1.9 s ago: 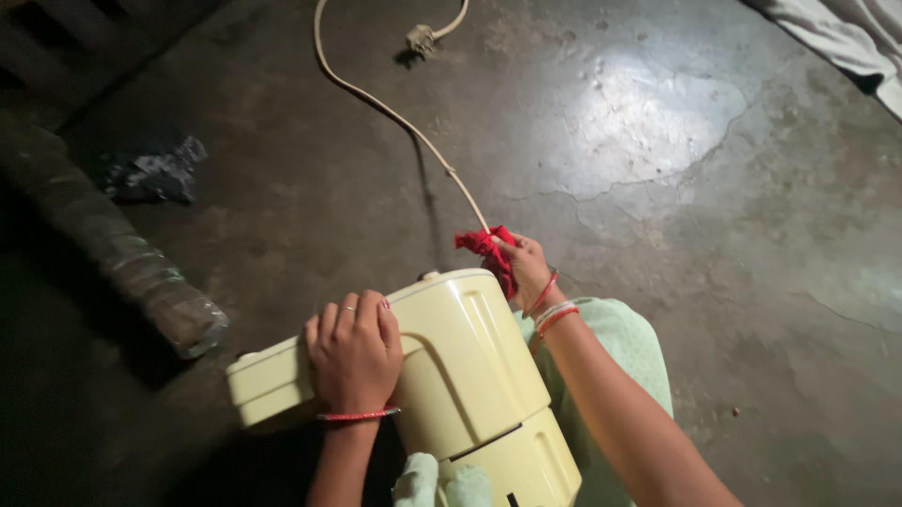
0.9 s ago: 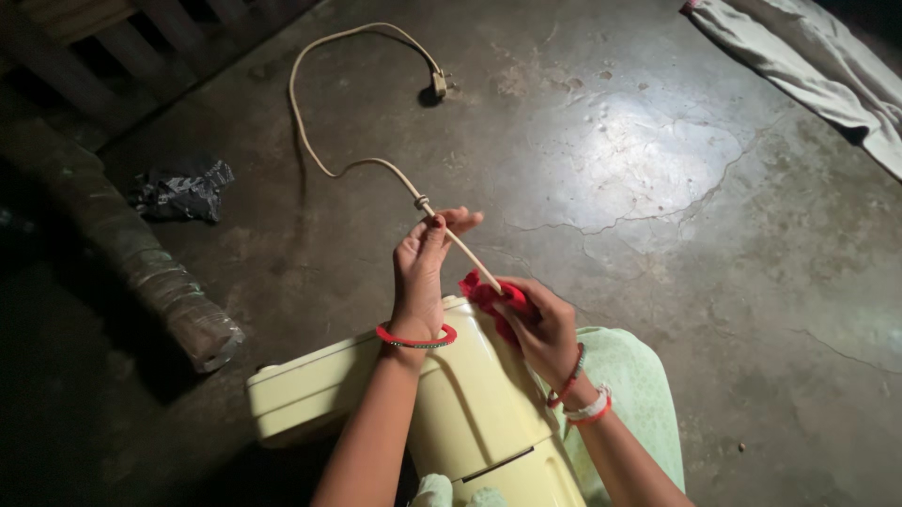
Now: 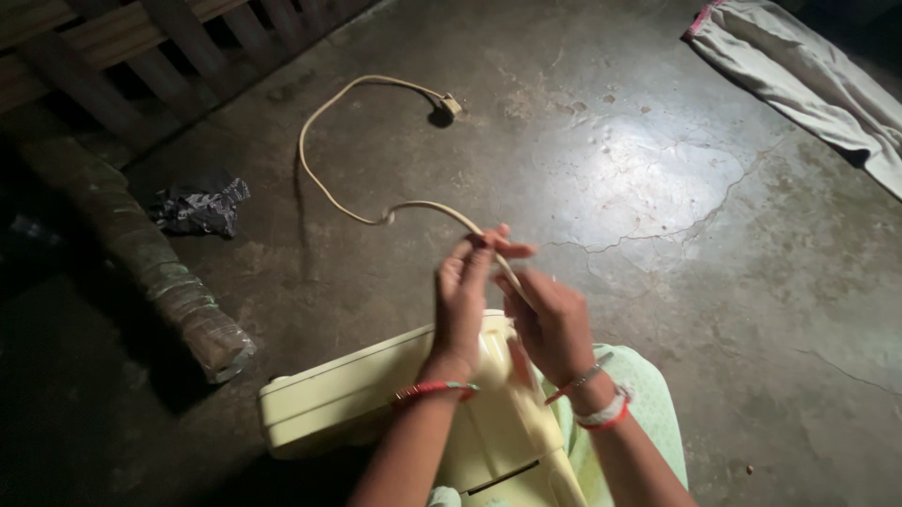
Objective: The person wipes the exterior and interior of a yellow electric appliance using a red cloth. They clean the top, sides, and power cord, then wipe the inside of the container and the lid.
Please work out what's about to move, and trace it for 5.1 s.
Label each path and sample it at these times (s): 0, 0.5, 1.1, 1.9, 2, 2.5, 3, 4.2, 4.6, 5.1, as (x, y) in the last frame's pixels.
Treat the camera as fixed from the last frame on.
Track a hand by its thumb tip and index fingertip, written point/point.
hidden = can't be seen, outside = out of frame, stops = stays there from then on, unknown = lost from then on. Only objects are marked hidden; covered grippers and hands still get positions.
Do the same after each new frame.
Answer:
red cloth: (488, 286) (494, 285) (549, 275) (510, 330) (518, 328) (486, 313) (569, 284) (528, 354) (511, 232) (435, 210)
cream power cord with plug: (378, 221) (350, 244) (339, 242) (328, 242) (347, 233) (314, 235) (316, 240) (348, 252) (407, 212) (482, 234)
left hand: (482, 241)/(506, 243) (410, 239)/(430, 240) (401, 250)/(418, 251) (410, 250)/(425, 251) (421, 248)/(438, 251) (384, 244)/(400, 242) (377, 242)/(396, 241) (369, 238)/(385, 240) (427, 245)/(432, 223) (492, 295)/(486, 258)
right hand: (507, 291)/(502, 282) (562, 270)/(525, 277) (569, 272)/(558, 260) (511, 336)/(508, 327) (520, 332)/(522, 327) (509, 335)/(496, 316) (595, 274)/(561, 263) (530, 359)/(516, 340) (525, 216)/(505, 208) (465, 201)/(449, 194)

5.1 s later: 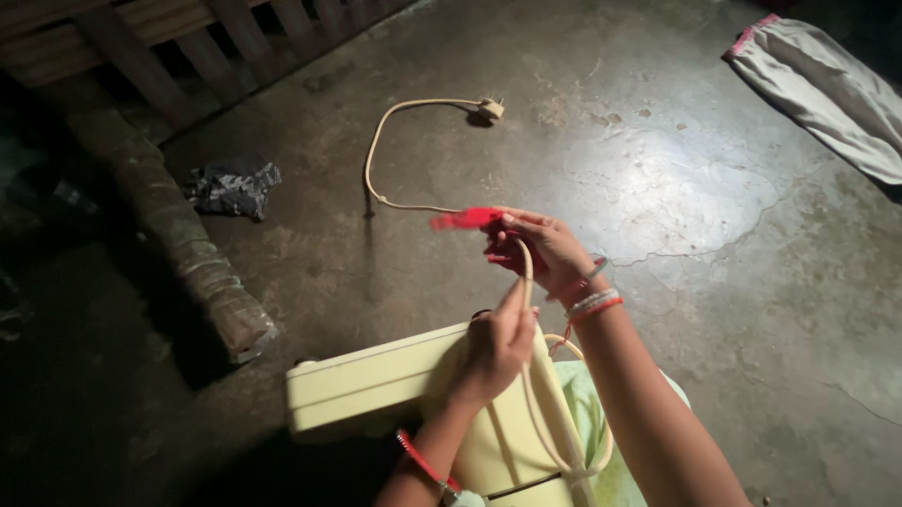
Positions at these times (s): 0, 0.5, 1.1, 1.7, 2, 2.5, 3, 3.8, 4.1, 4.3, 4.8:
red cloth: (479, 223) (569, 289) (550, 247) (622, 244) (624, 237) (605, 239) (577, 250) (602, 282) (610, 310) (619, 315) (697, 266)
cream power cord with plug: (524, 251) (532, 269) (560, 300) (619, 330) (536, 283) (498, 265) (432, 300) (431, 334) (417, 336) (413, 351) (441, 316)
left hand: (531, 312)/(527, 275) (524, 319)/(539, 300) (549, 339)/(545, 338) (582, 387)/(577, 398) (518, 290)/(492, 263) (463, 257)/(450, 257) (565, 261)/(540, 248) (552, 274)/(557, 260) (607, 296)/(614, 276) (585, 290)/(607, 289) (530, 330)/(532, 342)
right hand: (509, 216)/(492, 208) (602, 264)/(564, 261) (551, 240)/(541, 243) (628, 221)/(630, 217) (624, 218)/(619, 221) (617, 212)/(626, 215) (586, 224)/(575, 230) (591, 289)/(578, 283) (566, 328)/(592, 346) (588, 334)/(585, 335) (670, 242)/(674, 242)

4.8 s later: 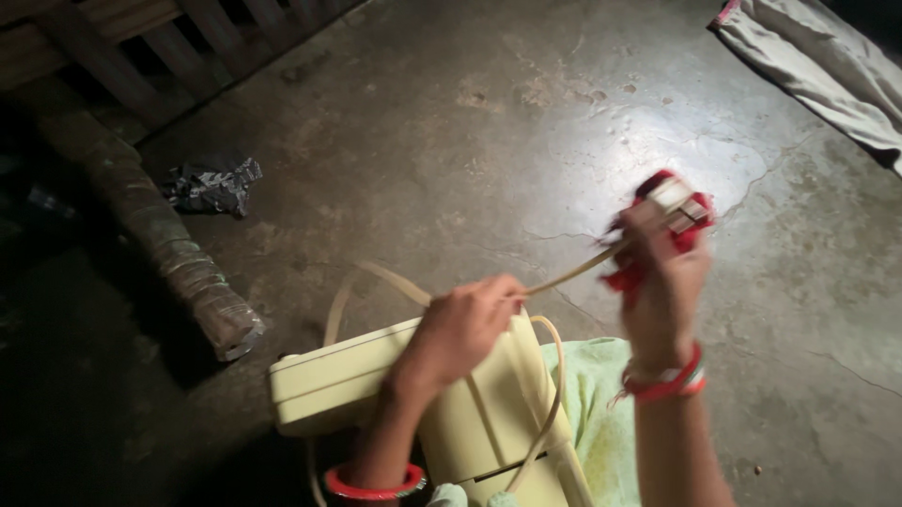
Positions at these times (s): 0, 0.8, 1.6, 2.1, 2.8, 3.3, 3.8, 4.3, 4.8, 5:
red cloth: (662, 228) (486, 228) (623, 127) (658, 160) (548, 200) (571, 263) (553, 280) (560, 323) (554, 321) (550, 323)
cream power cord with plug: (416, 293) (415, 249) (477, 143) (580, 170) (550, 126) (485, 131) (441, 144) (458, 149) (471, 146) (472, 146)
left hand: (505, 303)/(509, 315) (381, 268)/(381, 264) (350, 249)/(349, 255) (516, 250)/(516, 263) (541, 247)/(558, 271) (502, 212)/(515, 203) (436, 189)/(446, 180) (537, 256)/(532, 263) (533, 248)/(533, 254) (531, 248)/(532, 254)
right hand: (635, 206)/(641, 206) (502, 247)/(487, 230) (626, 93)/(615, 104) (647, 138)/(639, 109) (551, 162)/(538, 191) (538, 260)/(549, 228) (533, 274)/(539, 267) (539, 303)/(537, 305) stops

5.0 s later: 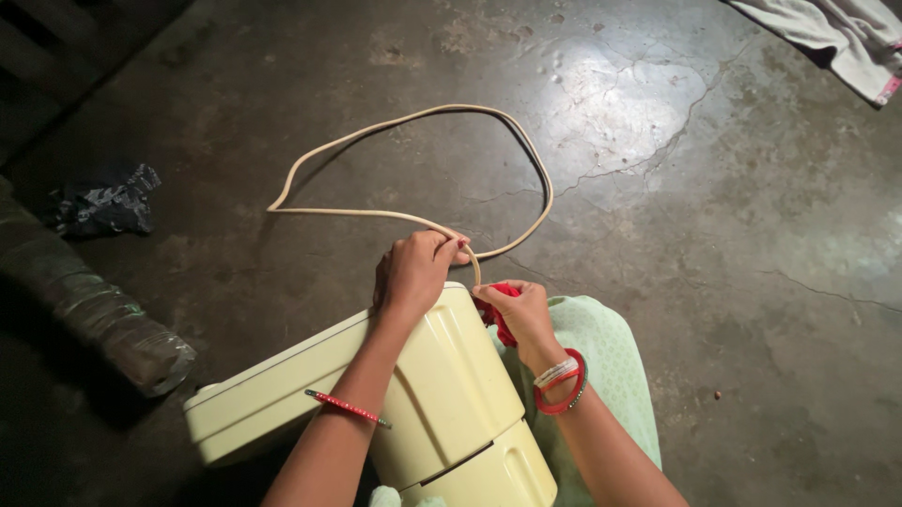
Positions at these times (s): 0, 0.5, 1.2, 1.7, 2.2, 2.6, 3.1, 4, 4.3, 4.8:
red cloth: (498, 310) (501, 310) (499, 310) (498, 310) (494, 321) (418, 331) (363, 329) (415, 279) (390, 289) (365, 316)
left hand: (457, 239)/(463, 242) (433, 262)/(429, 265) (422, 269)/(417, 273) (421, 269)/(414, 274) (385, 271)/(381, 288) (376, 273)/(375, 290) (263, 281)/(239, 251) (295, 280)/(288, 245) (300, 278)/(288, 248) (293, 273)/(288, 247)
right hand: (480, 288)/(480, 298) (479, 283)/(485, 300) (478, 291)/(470, 289) (480, 288)/(478, 285) (491, 367)/(477, 330) (449, 364)/(426, 336) (400, 367)/(383, 325) (444, 321)/(421, 294) (430, 318)/(411, 294) (355, 359)/(344, 347)

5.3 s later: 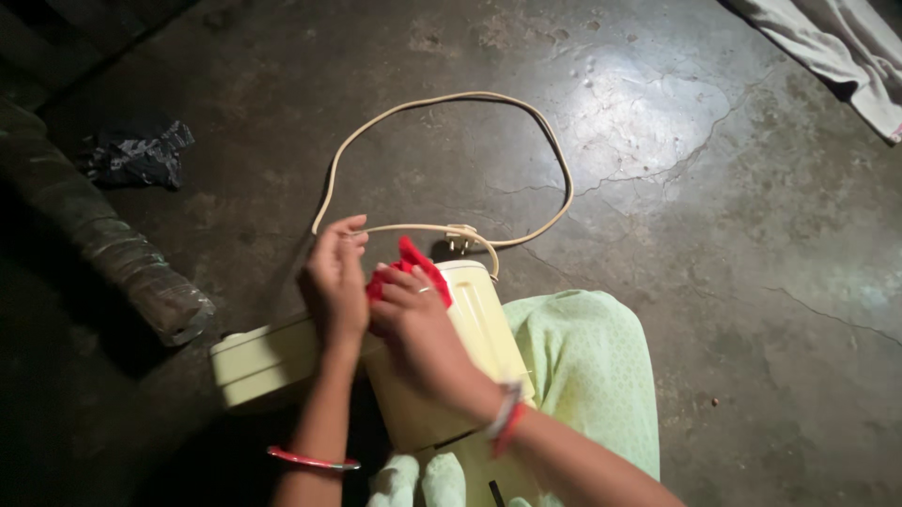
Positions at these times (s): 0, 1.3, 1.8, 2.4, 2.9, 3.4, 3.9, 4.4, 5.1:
red cloth: (411, 275) (341, 325) (243, 321) (242, 331) (245, 332) (326, 302) (364, 284) (326, 304) (374, 285)
yellow electric appliance: (433, 366) (413, 365) stops
left hand: (344, 233)/(359, 218) (437, 298)/(426, 257) (241, 327)/(218, 292) (238, 329)/(227, 309) (271, 313)/(253, 289) (364, 287)/(356, 267) (408, 279)/(406, 254) (353, 292)/(347, 268) (406, 287)/(401, 252)
right hand: (386, 322)/(370, 309) (453, 280)/(431, 245) (460, 281)/(432, 261) stops

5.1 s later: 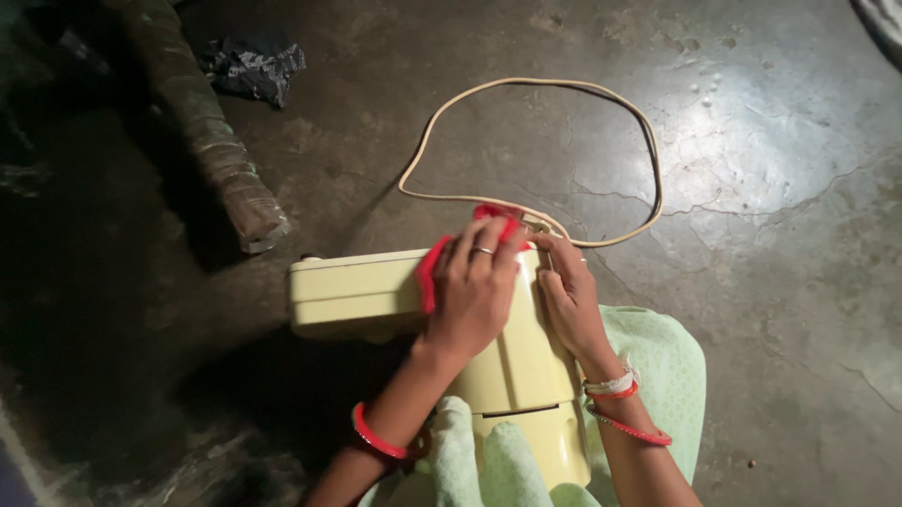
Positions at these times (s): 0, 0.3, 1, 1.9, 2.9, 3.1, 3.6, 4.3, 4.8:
red cloth: (472, 251) (352, 256) (622, 253) (558, 246) (565, 244) (503, 233) (538, 233) (452, 242) (548, 274)
left hand: (503, 261)/(508, 225) (386, 251)/(392, 242) (432, 240)/(489, 214) (420, 236)/(415, 233) (422, 231)/(417, 233) (427, 233)/(420, 231) (421, 232)/(417, 232) (414, 241)/(409, 239) (417, 240)/(415, 235)
right hand: (547, 275)/(532, 238) (549, 275)/(531, 240) (600, 276)/(615, 230) (557, 277)/(560, 236) (563, 257)/(560, 242) (491, 276)/(482, 261) (541, 247)/(534, 223) (476, 289)/(452, 259) (562, 337)/(553, 293)

